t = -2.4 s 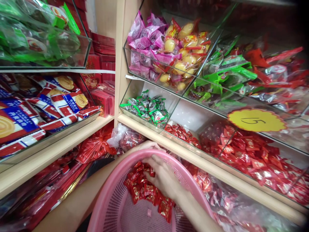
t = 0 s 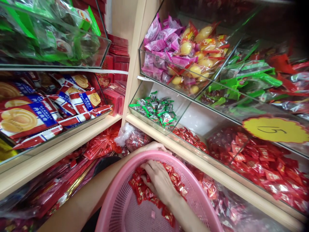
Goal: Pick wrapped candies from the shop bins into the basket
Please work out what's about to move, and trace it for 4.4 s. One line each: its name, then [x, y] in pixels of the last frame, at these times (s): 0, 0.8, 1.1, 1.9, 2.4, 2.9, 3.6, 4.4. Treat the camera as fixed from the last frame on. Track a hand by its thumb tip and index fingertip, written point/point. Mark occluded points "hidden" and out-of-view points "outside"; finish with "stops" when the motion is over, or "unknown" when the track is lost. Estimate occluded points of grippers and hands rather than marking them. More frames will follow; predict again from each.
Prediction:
bunch of red wrapped candies: [153, 188] [155, 187] [152, 187] [153, 189] [154, 187] [158, 186] [154, 184] [158, 181]
right hand: [145, 176]/[141, 169] [162, 168]/[160, 161] [155, 169]/[152, 158] [151, 171]/[143, 160] [162, 164]/[161, 158] [179, 174]/[177, 165] [164, 189]/[162, 180] [141, 205]/[138, 197]

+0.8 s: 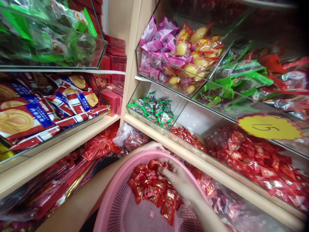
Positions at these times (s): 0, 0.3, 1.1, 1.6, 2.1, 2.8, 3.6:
bunch of red wrapped candies: [154, 186] [150, 186] [151, 188] [152, 186] [157, 185] [153, 183] [156, 180]
right hand: [160, 167]/[158, 160] [153, 168]/[150, 158] [149, 171]/[141, 160] [160, 164]/[159, 157] [177, 173]/[175, 164] [162, 188]/[160, 180] [140, 205]/[137, 196]

